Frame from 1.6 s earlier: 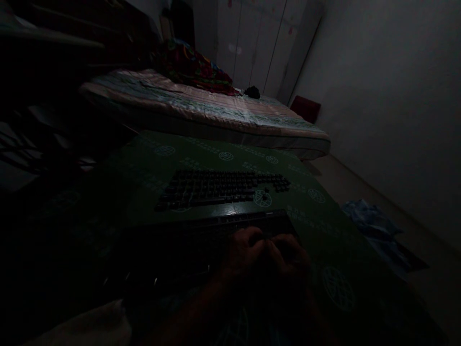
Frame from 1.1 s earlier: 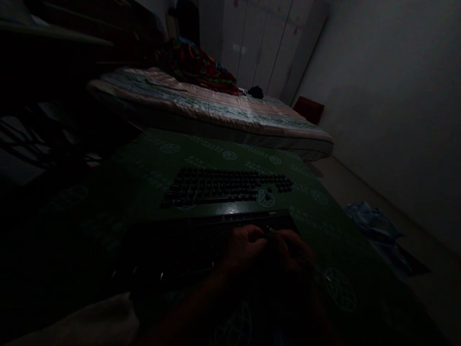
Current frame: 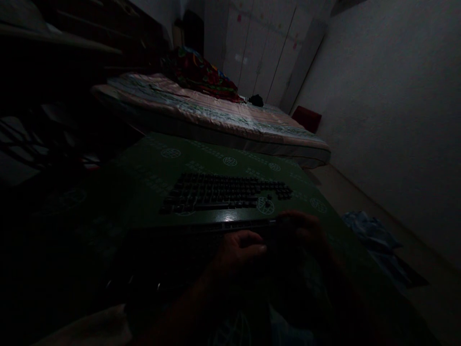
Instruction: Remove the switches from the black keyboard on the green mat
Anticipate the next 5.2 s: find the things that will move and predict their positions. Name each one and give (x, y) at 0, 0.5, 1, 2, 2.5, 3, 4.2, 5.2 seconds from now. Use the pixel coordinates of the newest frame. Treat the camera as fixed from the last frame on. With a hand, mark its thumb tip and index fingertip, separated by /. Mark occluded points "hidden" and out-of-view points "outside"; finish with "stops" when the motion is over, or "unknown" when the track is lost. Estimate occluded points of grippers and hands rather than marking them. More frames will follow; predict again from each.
small thin screwdriver: hidden hidden hidden hidden hidden (306, 234) (286, 257) (284, 253)
black keycap: (278, 220) (274, 203) stops
left hand: (265, 250)/(263, 245) (261, 254)/(261, 254) (262, 256)/(262, 255) (262, 257)/(261, 256) (263, 257)/(263, 255) (266, 256)/(267, 258) (278, 265)/(279, 260) (277, 261)/(278, 259)
right hand: (282, 227)/(277, 220) (275, 207)/(272, 204) (274, 207)/(271, 204) (274, 207)/(271, 203) (280, 198)/(279, 201) (308, 227)/(300, 236) (287, 257)/(286, 265) (282, 253)/(287, 266)

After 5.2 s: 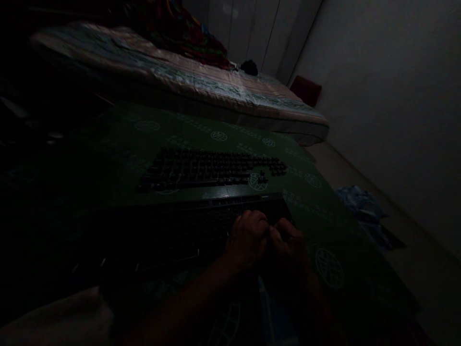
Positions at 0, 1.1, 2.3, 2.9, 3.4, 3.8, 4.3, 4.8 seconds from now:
black keycap: hidden hidden (270, 223) (273, 207) (273, 179) (269, 179) stops
left hand: (266, 237)/(268, 235) (268, 239)/(269, 234) (268, 229)/(267, 222) (266, 230)/(263, 221) (258, 231)/(261, 231) (258, 232)/(261, 234) stops
right hand: (271, 228)/(276, 241) (274, 230)/(278, 245) (278, 234)/(267, 222) (281, 218)/(273, 210) (274, 184)/(272, 180) (273, 182)/(269, 179) stops

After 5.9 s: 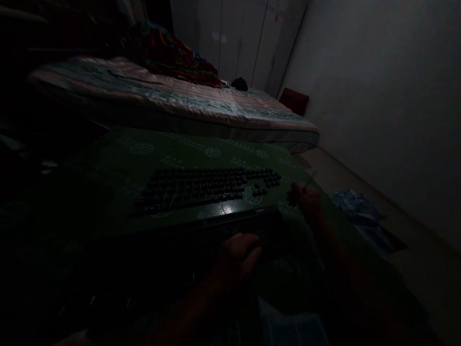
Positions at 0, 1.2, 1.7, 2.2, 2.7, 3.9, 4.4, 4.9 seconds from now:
small thin screwdriver: (307, 184) (286, 228) (276, 223) (273, 222) (278, 220) (317, 217) (316, 217) hidden
left hand: (257, 250)/(261, 251) (259, 251)/(261, 255) (259, 251)/(261, 257) (268, 254)/(271, 244) (270, 250)/(277, 242) (274, 248)/(276, 247) (267, 224)/(266, 226) (264, 227)/(265, 226)
right hand: (292, 185)/(289, 197) (284, 223)/(284, 236) (273, 222)/(275, 234) (268, 217)/(270, 233) (276, 216)/(273, 232) (300, 214)/(285, 233) (292, 217)/(284, 220) (273, 226)/(268, 218)

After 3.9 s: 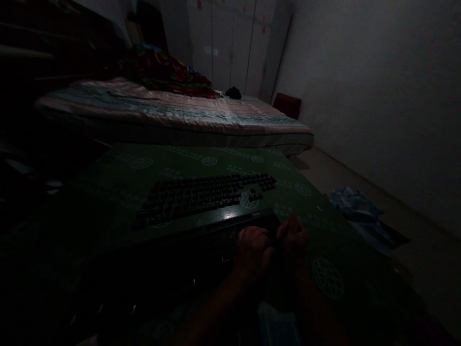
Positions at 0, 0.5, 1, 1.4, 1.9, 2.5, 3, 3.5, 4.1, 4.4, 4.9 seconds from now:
long black keycap: hidden (264, 231) (260, 226) (260, 225) (260, 225) (256, 226) (260, 227) (269, 198) (267, 193) stops
left hand: (270, 250)/(272, 248) (261, 227)/(261, 228) (258, 230)/(260, 229) (259, 231)/(262, 229) (257, 229)/(261, 226) (256, 229)/(259, 227) (259, 232)/(260, 234) (255, 236)/(260, 233) (255, 241)/(260, 242) stops
right hand: (292, 215)/(280, 234) (285, 219)/(279, 222) (268, 228)/(263, 221) (268, 229)/(265, 222) (267, 229)/(267, 223) (263, 234)/(255, 227) (268, 238)/(260, 233) (275, 199)/(271, 197) (272, 196)/(268, 194) stops

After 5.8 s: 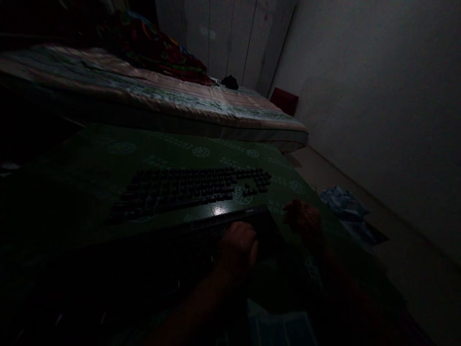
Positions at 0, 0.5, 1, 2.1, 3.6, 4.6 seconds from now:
small thin screwdriver: (287, 211) (280, 232) (282, 233) stops
left hand: (254, 241)/(259, 242) (266, 253)/(270, 255) (267, 254)/(270, 257) (265, 254)/(267, 255) (274, 247)/(276, 241) (271, 238)/(273, 236)
right hand: (295, 199)/(284, 211) (283, 227)/(281, 232) (281, 235)/(282, 240) (279, 230)/(283, 240) (282, 231)/(284, 246) (287, 232)/(283, 241)

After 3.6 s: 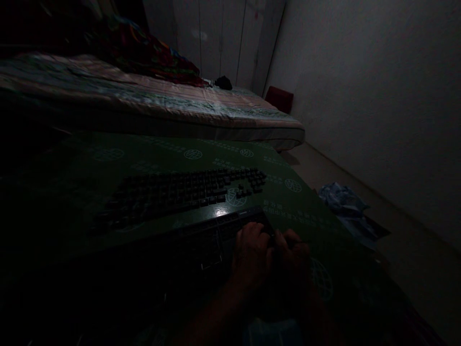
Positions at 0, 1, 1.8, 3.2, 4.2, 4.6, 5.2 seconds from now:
black keycap: hidden (270, 240) (274, 235) (277, 212) (265, 188) stops
left hand: (269, 251)/(272, 244) (265, 242)/(268, 239) (273, 240)/(269, 234) (261, 234)/(265, 237) (263, 243)/(268, 246) stops
right hand: (276, 234)/(280, 250) (280, 235)/(278, 245) (273, 242)/(267, 232) (276, 217)/(274, 211) (265, 192)/(262, 188) stops

